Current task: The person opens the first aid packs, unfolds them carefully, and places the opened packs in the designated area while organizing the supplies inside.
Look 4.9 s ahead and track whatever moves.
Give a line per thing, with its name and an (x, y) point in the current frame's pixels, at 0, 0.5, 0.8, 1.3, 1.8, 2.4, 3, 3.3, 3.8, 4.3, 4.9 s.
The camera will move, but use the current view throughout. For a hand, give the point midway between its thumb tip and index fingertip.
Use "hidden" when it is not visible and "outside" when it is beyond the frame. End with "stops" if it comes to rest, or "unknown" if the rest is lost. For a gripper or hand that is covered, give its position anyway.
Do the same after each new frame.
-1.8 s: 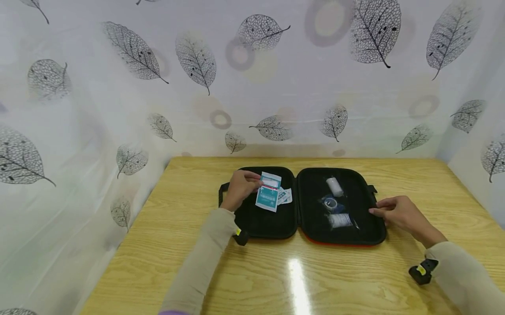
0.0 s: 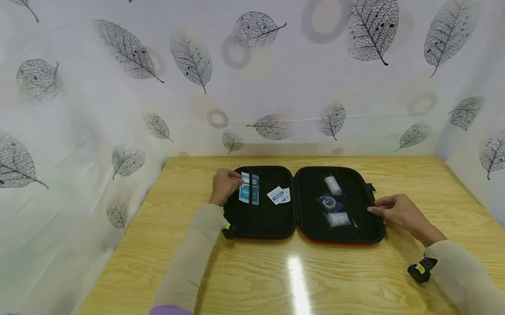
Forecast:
teal and white bandage packet: (249, 189) (256, 190) (257, 190) (257, 192) stops
small white alcohol wipe sachet: (277, 195) (277, 195) (277, 195) (277, 195) (277, 195) (279, 195) (281, 197) (280, 194) (280, 193) (266, 191) (240, 199)
left hand: (241, 179) (247, 180) (248, 180) (247, 181) (261, 190) (269, 193) (272, 193) (271, 191) (270, 189) (258, 186) (230, 194)

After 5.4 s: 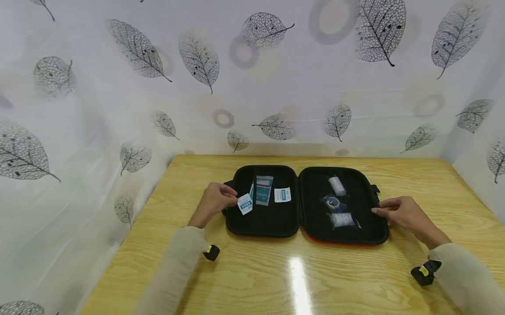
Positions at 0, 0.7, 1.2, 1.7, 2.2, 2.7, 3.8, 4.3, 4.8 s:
small white alcohol wipe sachet: (245, 204) (261, 207) stops
small white alcohol wipe sachet: (282, 195) (282, 195) (282, 195) (282, 195) (286, 193) (290, 197) (269, 195) (243, 206) (245, 214)
left hand: (237, 199) (250, 203) (250, 196) (269, 190) (273, 192) (281, 195) (259, 188) (234, 199) (238, 205)

